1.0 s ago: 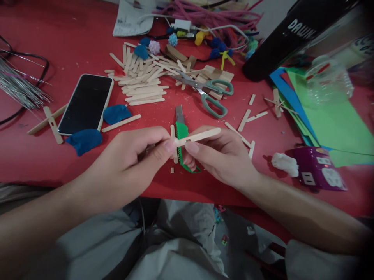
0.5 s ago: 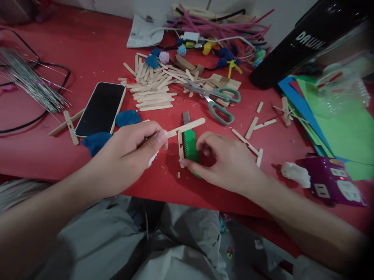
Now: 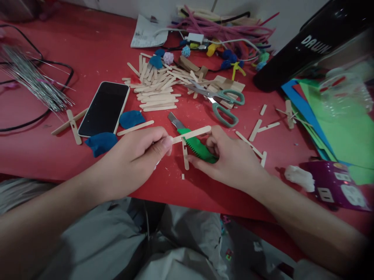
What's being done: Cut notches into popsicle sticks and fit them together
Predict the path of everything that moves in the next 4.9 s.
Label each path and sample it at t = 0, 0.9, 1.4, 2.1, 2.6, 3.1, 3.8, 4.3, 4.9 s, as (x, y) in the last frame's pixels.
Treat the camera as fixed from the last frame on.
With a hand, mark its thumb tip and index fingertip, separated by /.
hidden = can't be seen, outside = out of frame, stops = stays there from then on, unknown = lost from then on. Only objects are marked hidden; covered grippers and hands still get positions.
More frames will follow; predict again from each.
notched wooden popsicle stick: (179, 138) (150, 137) (153, 138) stops
green utility knife: (195, 143) (187, 154) (185, 156) (181, 156) stops
left hand: (173, 138)/(156, 159) (144, 141)/(140, 149) (145, 142)/(143, 148) (148, 143)/(144, 150) stops
right hand: (192, 155)/(202, 141) (199, 156)/(184, 144) (198, 158)/(177, 144) (192, 165)/(177, 143) stops

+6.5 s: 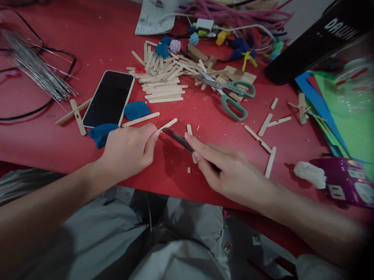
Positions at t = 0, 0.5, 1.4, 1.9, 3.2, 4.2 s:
notched wooden popsicle stick: (161, 130) (161, 130) (160, 128) (161, 128) (161, 129) (158, 116)
green utility knife: (191, 148) (191, 147) (195, 145) (193, 145) (191, 148) (212, 133)
left hand: (155, 134)/(148, 143) (155, 135)/(148, 142) (153, 133)/(148, 141) (154, 133)/(149, 141) (156, 134)/(148, 142) (150, 124)/(147, 139)
right hand: (200, 159)/(185, 136) (201, 159)/(185, 137) (204, 155)/(187, 131) (201, 155)/(186, 134) (201, 158)/(184, 136) (211, 140)/(202, 117)

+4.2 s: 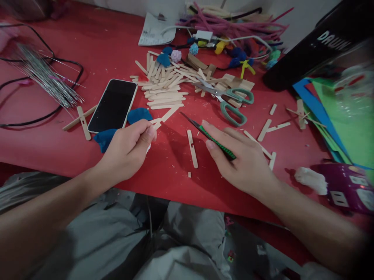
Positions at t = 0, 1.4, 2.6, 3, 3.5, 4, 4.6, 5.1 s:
notched wooden popsicle stick: (160, 122) (213, 169) (213, 158) (213, 157) (211, 158) (211, 159) (213, 149) (203, 152)
crumpled white tissue: hidden (181, 184) (184, 177) (183, 177) (182, 178) hidden hidden hidden
left hand: (152, 130)/(149, 144) (204, 165)/(185, 181) (206, 156)/(194, 178) (205, 157)/(196, 177) (203, 159)/(191, 178) (202, 161)/(194, 180) (201, 154)/(204, 171) (190, 159)/(191, 160)
right hand: (211, 145)/(201, 123) (214, 169)/(202, 170) (213, 164)/(206, 165) (211, 165)/(203, 161) (211, 164)/(202, 162) (210, 165)/(206, 161) (216, 155)/(209, 154) (214, 149)/(211, 143)

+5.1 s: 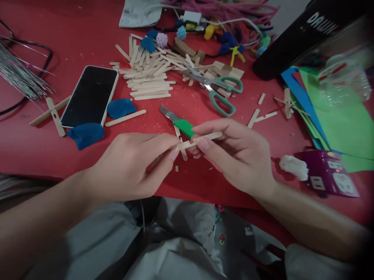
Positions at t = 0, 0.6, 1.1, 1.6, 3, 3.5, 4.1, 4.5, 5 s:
notched wooden popsicle stick: (187, 145) (185, 141) (184, 140) (182, 148) (179, 141) (178, 143) (178, 141) (179, 141) (177, 144)
left hand: (174, 153)/(176, 154) (175, 143)/(163, 153) (176, 142)/(159, 157) (171, 150)/(162, 160) (178, 143)/(171, 157) (169, 147)/(168, 154) (177, 141)/(171, 157) (180, 142)/(172, 158) (179, 144)/(172, 157)
right hand: (197, 141)/(194, 135) (196, 147)/(187, 137) (193, 151)/(177, 146) (191, 156)/(170, 157) (183, 162)/(178, 157) (182, 164)/(176, 158) (186, 164)/(179, 157) (189, 166)/(179, 159) (190, 166)/(177, 163)

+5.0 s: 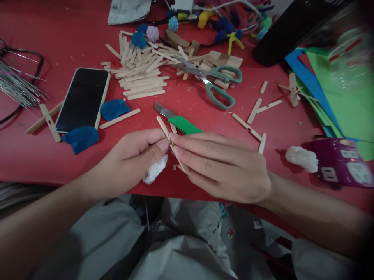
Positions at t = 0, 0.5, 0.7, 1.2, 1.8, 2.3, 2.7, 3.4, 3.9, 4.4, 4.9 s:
notched wooden popsicle stick: (171, 143) (172, 145) (173, 145) (174, 139) (172, 136) (173, 133) (174, 134) (172, 138) (173, 141) (173, 141) (183, 128)
crumpled white tissue: (155, 170) (161, 172) (163, 174) hidden hidden hidden (157, 164) (156, 166) (161, 169) (150, 158) (141, 149)
left hand: (173, 143)/(167, 157) (170, 145)/(169, 161) (171, 144)/(170, 161) (169, 145)/(163, 158) (168, 140)/(157, 159) (168, 140)/(163, 155) (176, 134)/(168, 155) (187, 139)/(173, 157) (173, 141)/(169, 160) (172, 142)/(165, 162) (164, 141)/(154, 148)
right hand: (185, 165)/(171, 163) (182, 167)/(171, 165) (183, 165)/(173, 159) (186, 158)/(168, 156) (188, 150)/(173, 140) (189, 147)/(174, 137) (189, 152)/(175, 139) (191, 160)/(177, 154) (189, 167)/(173, 164) (190, 160)/(172, 160) (209, 125)/(192, 128)

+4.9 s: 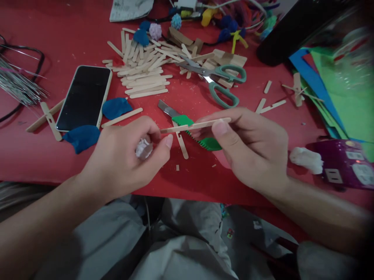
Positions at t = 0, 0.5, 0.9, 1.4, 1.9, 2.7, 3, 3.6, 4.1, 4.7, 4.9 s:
notched wooden popsicle stick: (188, 128) (186, 139) (189, 141) (196, 138) (200, 144) (198, 152) (198, 151) (195, 151) (167, 126) (144, 126) (146, 125)
green utility knife: (188, 124) (188, 124) (188, 124) (188, 124) (188, 124) (188, 124) (188, 124) (188, 124) (188, 124) (193, 128) (188, 138)
crumpled white tissue: (144, 149) hidden hidden hidden (172, 184) (168, 185) (169, 183) (155, 183) (140, 157) hidden hidden
left hand: (168, 141)/(157, 148) (180, 153)/(174, 169) (171, 157)/(168, 171) (171, 155)/(177, 141) (193, 158)/(192, 178) (193, 159)/(189, 179) (193, 158)/(191, 178) (185, 157)/(172, 178) (164, 129)/(160, 147) (136, 131)/(132, 141) (136, 130)/(133, 140)
right hand: (215, 125)/(197, 127) (195, 137)/(191, 149) (191, 143)/(185, 158) (193, 141)/(186, 154) (201, 148)/(197, 156) (200, 155)/(195, 160) (200, 154)/(196, 159) (197, 153)/(189, 161) (196, 133)/(200, 130) (195, 140)/(187, 134) (190, 141)/(183, 146)

